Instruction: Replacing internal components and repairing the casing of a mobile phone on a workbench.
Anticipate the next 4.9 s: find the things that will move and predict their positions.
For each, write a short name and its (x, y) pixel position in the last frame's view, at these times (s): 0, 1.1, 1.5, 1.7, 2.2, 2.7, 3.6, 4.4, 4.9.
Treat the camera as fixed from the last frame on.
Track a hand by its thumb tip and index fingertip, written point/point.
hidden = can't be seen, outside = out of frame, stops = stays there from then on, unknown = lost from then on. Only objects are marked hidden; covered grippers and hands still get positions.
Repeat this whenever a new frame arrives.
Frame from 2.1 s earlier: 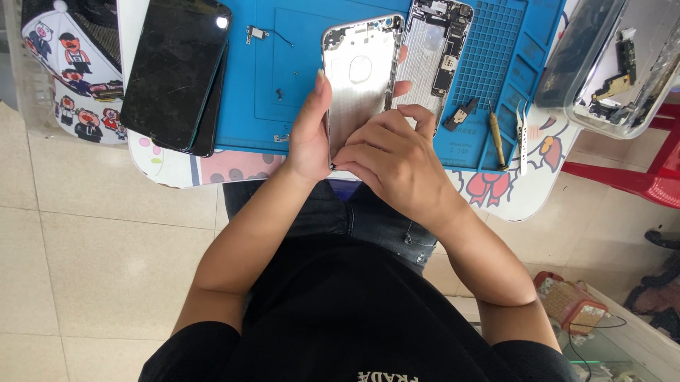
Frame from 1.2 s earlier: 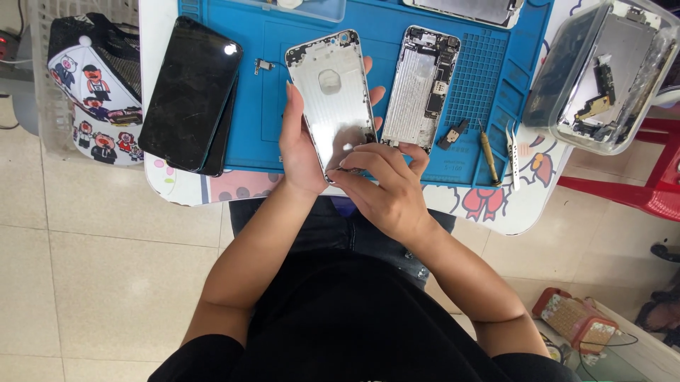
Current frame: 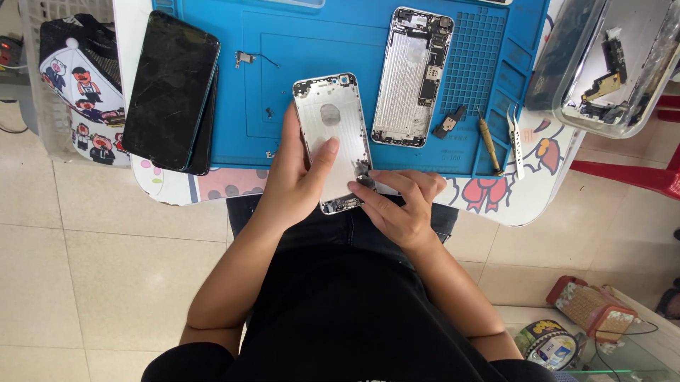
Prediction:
empty silver phone back housing: (333, 143) (345, 107) (345, 107) (345, 107) (344, 109) stops
gold precision screwdriver: (488, 143) (488, 143) (482, 146) (487, 145) (478, 155) (465, 156) (400, 182) (393, 176) (393, 176)
left hand: (334, 140)/(311, 92) (369, 185)/(386, 173) (411, 245)/(439, 233) (413, 241)/(433, 231) (359, 183)/(362, 160) (355, 182)/(366, 172) (355, 179)/(365, 170) (358, 180)/(363, 169) (362, 177)/(359, 173)
right hand: (356, 194)/(355, 186) (424, 177)/(426, 157) (477, 154)/(496, 133) (487, 152)/(493, 143) (480, 156)/(482, 148) (470, 157)/(472, 147) (378, 208)/(378, 179) (376, 195)/(374, 175) (378, 191)/(374, 176)

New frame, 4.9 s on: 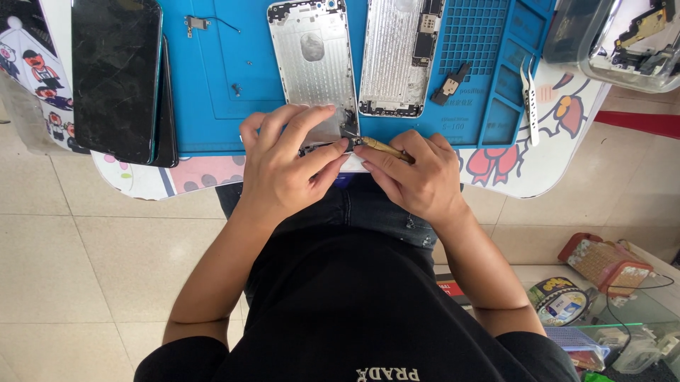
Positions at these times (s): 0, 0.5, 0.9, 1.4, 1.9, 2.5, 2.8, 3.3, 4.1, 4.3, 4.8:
gold precision screwdriver: (384, 147) (383, 147) (386, 150) (497, 155) (479, 149) (464, 136) (459, 137) stops
left hand: (346, 152)/(342, 147) (348, 153)/(347, 144) (350, 153)/(347, 145) (351, 157)/(352, 135) (353, 160)/(350, 132) (401, 153)/(400, 127) (396, 149)/(394, 128) (396, 147)/(394, 136) (394, 145)/(389, 140) (395, 147)/(389, 140) (397, 148)/(395, 139)
right hand: (366, 166)/(360, 150) (368, 165)/(357, 148) (378, 163)/(363, 149) (488, 154)/(474, 136) (459, 137)/(447, 135) (475, 132)/(442, 138) (466, 135)/(433, 140) (464, 133)/(432, 139) (461, 140)/(429, 141) stops

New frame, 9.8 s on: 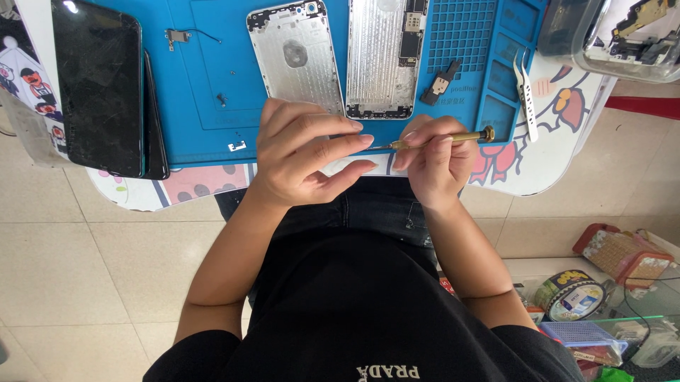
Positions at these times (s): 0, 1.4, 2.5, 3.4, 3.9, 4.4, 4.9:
gold precision screwdriver: (438, 139) (393, 149) (399, 137) (400, 141) stops
left hand: (378, 164)/(366, 142) (322, 155)/(334, 143) (322, 157)/(333, 146) (343, 156)/(331, 149) stops
right hand: (444, 139)/(415, 141) (352, 151)/(370, 137) (373, 137)/(372, 131) (381, 143)/(377, 137) stops

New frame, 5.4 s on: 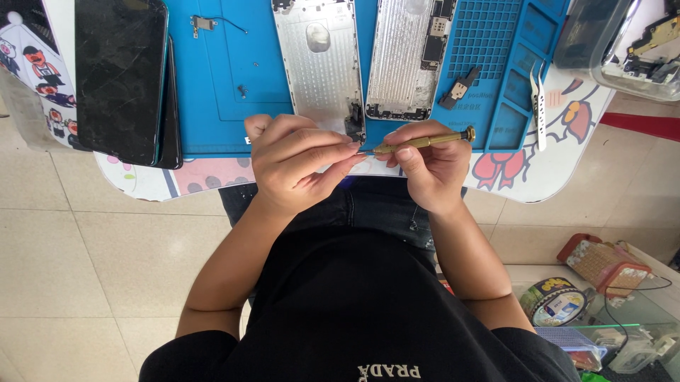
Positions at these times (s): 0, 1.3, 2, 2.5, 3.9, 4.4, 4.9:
gold precision screwdriver: (419, 143) (422, 143) (426, 145) (424, 145) (487, 111) (468, 108) (472, 105)
left hand: (365, 155)/(353, 146) (363, 155)/(357, 146) (361, 153)/(354, 149) (363, 154)/(350, 154) (397, 119)/(380, 110) (394, 108)/(382, 102) (399, 112)/(379, 105)
right hand: (401, 145)/(394, 139) (405, 146)/(396, 138) (406, 148)/(401, 140) (405, 148)/(399, 141) (485, 118)/(459, 102) (459, 117)/(441, 99) (462, 111)/(439, 99)

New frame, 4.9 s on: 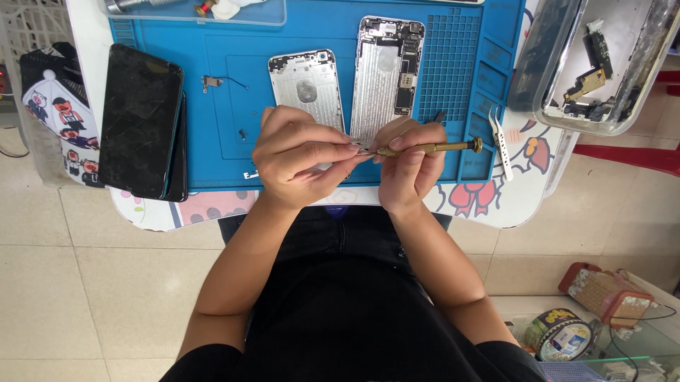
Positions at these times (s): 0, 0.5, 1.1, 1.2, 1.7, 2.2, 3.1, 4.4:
gold precision screwdriver: (425, 149) (428, 143) (410, 143) (385, 142) (361, 148) (386, 163) stops
left hand: (368, 155)/(350, 151) (368, 160)/(350, 145) (280, 154)/(276, 138) (284, 157)/(288, 146) (293, 159)/(298, 148) (331, 171)/(315, 150) (327, 172)/(311, 166) (329, 173)/(312, 164)
right hand: (417, 154)/(400, 144) (424, 142)/(405, 141) (392, 137)/(388, 133) (368, 138)/(370, 128) (349, 144)/(346, 133) (374, 161)/(367, 155) (370, 166)/(363, 159) (369, 165)/(363, 158)

